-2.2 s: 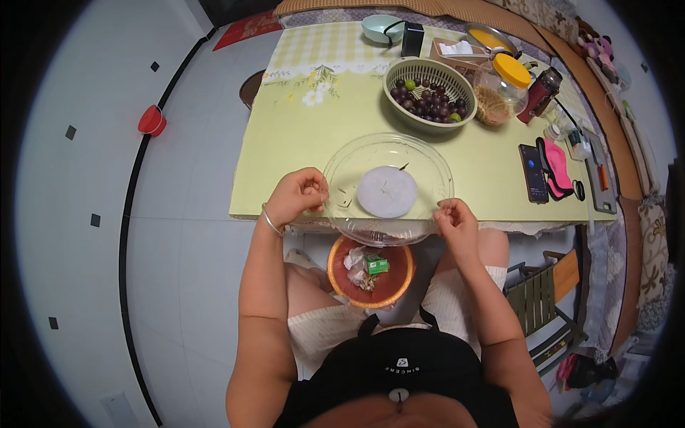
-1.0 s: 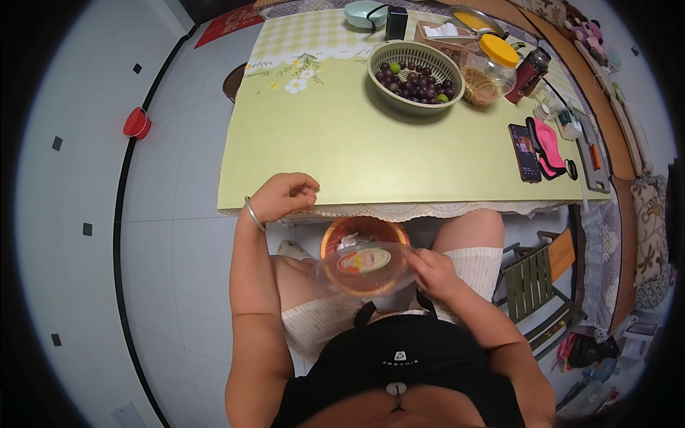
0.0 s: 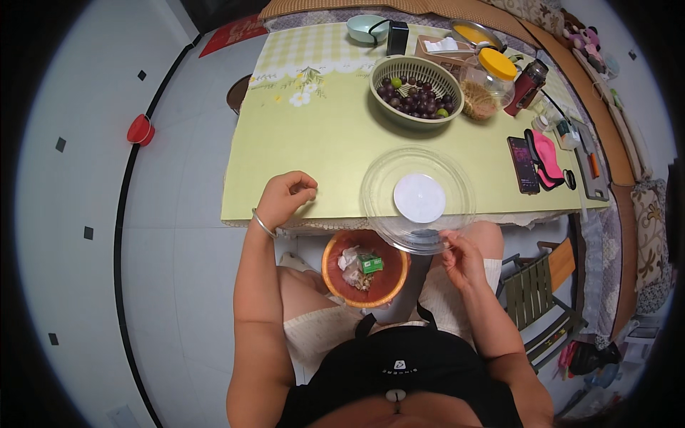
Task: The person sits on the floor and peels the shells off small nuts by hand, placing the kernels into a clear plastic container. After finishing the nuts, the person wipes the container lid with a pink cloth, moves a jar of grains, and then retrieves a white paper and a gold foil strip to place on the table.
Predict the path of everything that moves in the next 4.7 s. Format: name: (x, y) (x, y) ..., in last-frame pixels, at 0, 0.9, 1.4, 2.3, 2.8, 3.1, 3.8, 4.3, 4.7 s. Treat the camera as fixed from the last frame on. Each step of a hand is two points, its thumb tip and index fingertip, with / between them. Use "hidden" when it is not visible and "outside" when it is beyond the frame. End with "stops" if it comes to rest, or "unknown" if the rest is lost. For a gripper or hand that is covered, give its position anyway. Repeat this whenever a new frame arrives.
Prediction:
clear round plastic lid: (418, 199) (460, 181) (466, 189) (577, 249) (517, 247) (502, 233) (496, 233) (551, 254) (574, 237)
left hand: (314, 194)/(314, 188) (318, 188)/(315, 183) (349, 194)/(349, 182) (345, 193)/(346, 181) (340, 192)/(345, 179) (338, 192)/(343, 179) (335, 196)/(341, 179) (342, 195)/(346, 179) (346, 196)/(343, 180)
right hand: (452, 235)/(446, 232) (483, 222)/(478, 220) (499, 226)/(489, 224) (573, 288)/(568, 281) (519, 261)/(515, 262) (501, 245)/(498, 247) (498, 242)/(496, 246) (563, 277)/(558, 276) (582, 275)/(578, 271)

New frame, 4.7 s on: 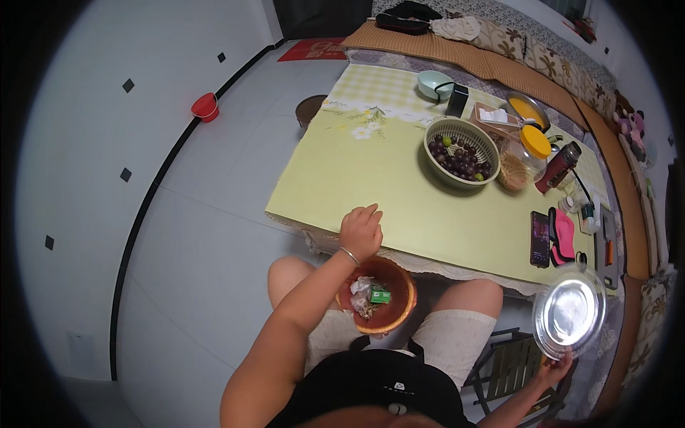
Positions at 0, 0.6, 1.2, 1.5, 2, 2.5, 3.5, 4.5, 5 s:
clear round plastic lid: (569, 312) (407, 235) (383, 201) stops
left hand: (378, 226)/(380, 212) (352, 204)/(351, 199) (344, 201)/(340, 183) (339, 194)/(332, 178) (336, 193)/(330, 178) (340, 193)/(331, 178) (344, 195)/(336, 180) (330, 177)/(330, 174) (330, 184)/(328, 177)
right hand: (570, 353)/(568, 349) (448, 259)/(440, 257) (508, 277)/(510, 270) (504, 285)/(509, 277) (501, 294)/(496, 298) (504, 295)/(493, 299) (474, 309)/(470, 312) (479, 240)/(479, 237) (476, 240)/(477, 239)

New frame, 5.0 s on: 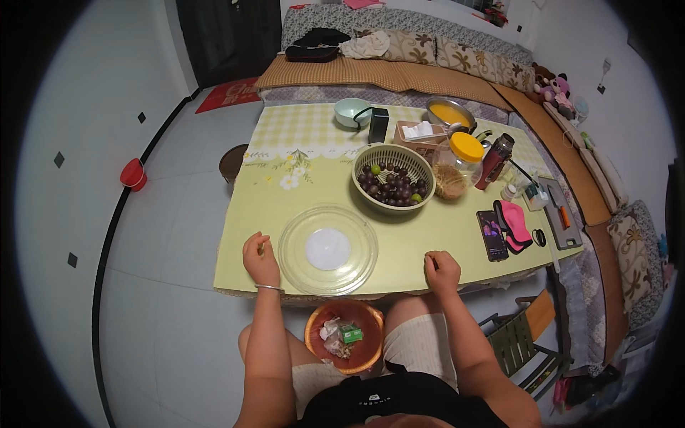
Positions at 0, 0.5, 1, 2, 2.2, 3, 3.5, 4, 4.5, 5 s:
left hand: (269, 243)/(266, 237) (275, 243)/(265, 233) (272, 248)/(262, 232) (275, 243)/(261, 231) (277, 243)/(263, 231) (279, 250)/(270, 231) (279, 251)/(274, 231) (284, 245)/(274, 231) stops

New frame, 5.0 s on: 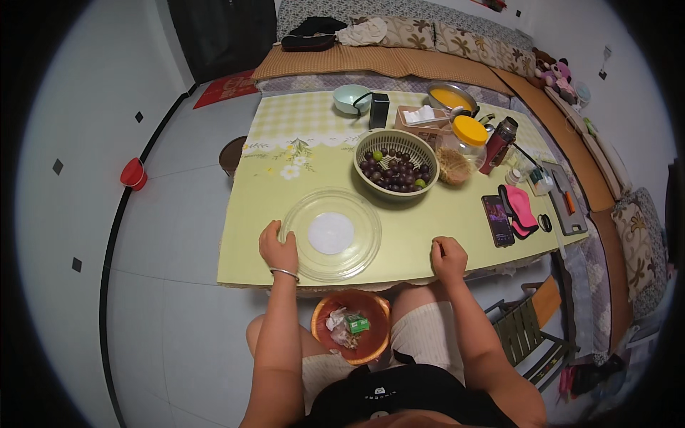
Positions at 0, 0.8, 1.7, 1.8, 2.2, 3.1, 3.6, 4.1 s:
pink cloth with black trim: (519, 210) (519, 210) (519, 210) (519, 210) (519, 210) (528, 204) (501, 209) (345, 266)
left hand: (289, 234)/(278, 224) (288, 234)/(277, 223) (278, 225)/(268, 217) (274, 223)/(267, 217) (278, 223)/(268, 217) (284, 229)/(271, 219) (303, 239)/(278, 217) (350, 266)/(344, 245)
right hand: (437, 243)/(437, 242) (436, 244)/(437, 243) (454, 233)/(443, 231) (466, 227)/(447, 224) (463, 228)/(456, 219) (534, 215)/(536, 216) (505, 206)/(507, 199) (360, 265)/(361, 252)

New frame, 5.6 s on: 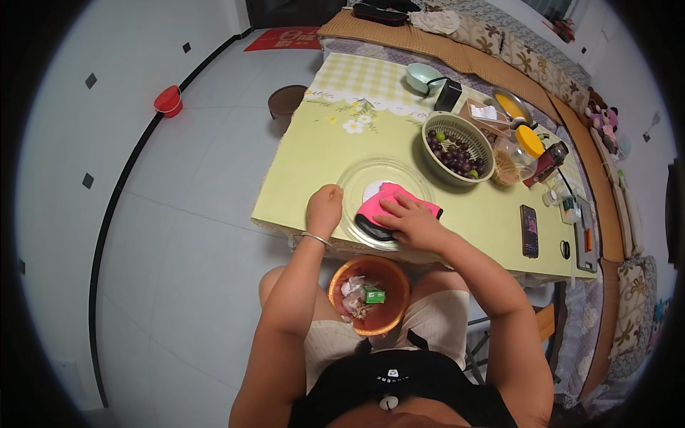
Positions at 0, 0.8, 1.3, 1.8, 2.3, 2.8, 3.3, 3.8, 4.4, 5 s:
clear round plastic lid: (385, 200) (380, 205) (387, 208) (386, 209) (392, 219) (390, 215) (402, 246) (392, 262) (378, 197) (387, 195)
pink cloth with black trim: (394, 211) (402, 218) (394, 179) (402, 198) (381, 243) (431, 240) (391, 295) (418, 315) (488, 249) (487, 205)
left hand: (335, 193)/(335, 190) (336, 190)/(333, 193) (343, 192)/(347, 193) (343, 194)/(346, 194) (346, 196)/(348, 196) (345, 198)/(347, 196) (365, 224)/(366, 224) (342, 261)/(339, 257) (333, 199)/(335, 196) (349, 206)/(334, 182)
right hand: (396, 231)/(374, 216) (407, 218)/(404, 210) (397, 177)/(387, 155) (407, 194)/(393, 179) (396, 253)/(379, 253) (434, 233)/(420, 219) (384, 285)/(365, 273) (416, 313)/(397, 306) (494, 240)/(492, 226) (459, 225)/(473, 197)

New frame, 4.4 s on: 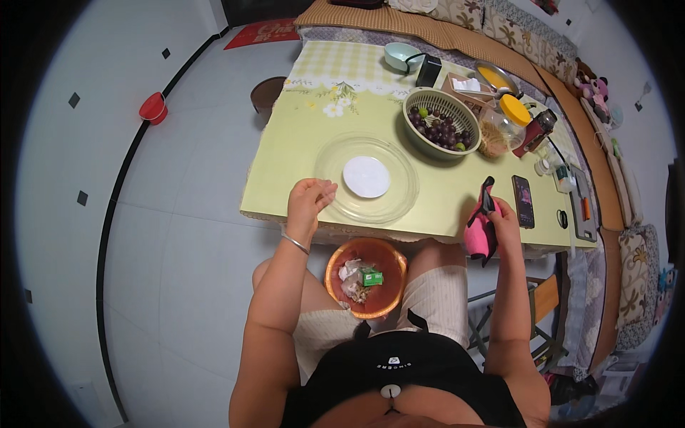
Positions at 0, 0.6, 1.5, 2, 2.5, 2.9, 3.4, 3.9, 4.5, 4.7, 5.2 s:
pink cloth with black trim: (483, 223) (477, 177) (472, 183) (472, 183) (468, 179) (469, 201) (563, 210) (554, 190) (558, 197) stops
clear jar with yellow lid: (502, 128) (502, 128) (502, 128) (502, 128) (502, 128) (502, 128) (502, 128) (502, 128) (501, 127) (496, 127) (514, 147)
left hand: (320, 183)/(322, 180) (336, 189)/(319, 166) (313, 179)/(318, 176) (316, 180)/(316, 184) (311, 179)/(315, 177) (308, 178)/(311, 176) (308, 179)/(311, 177) (308, 177)/(310, 175) (311, 176)/(314, 174) (312, 177)/(314, 174) (318, 174)/(312, 168)
right hand: (488, 213)/(485, 199) (451, 200)/(462, 170) (426, 188)/(400, 181) (422, 193)/(398, 189) (461, 186)/(470, 168) (478, 221)/(468, 210) (567, 223)/(566, 209) (548, 199)/(559, 184) (500, 112)/(521, 104) (491, 106)/(512, 101) (521, 137)/(533, 117)

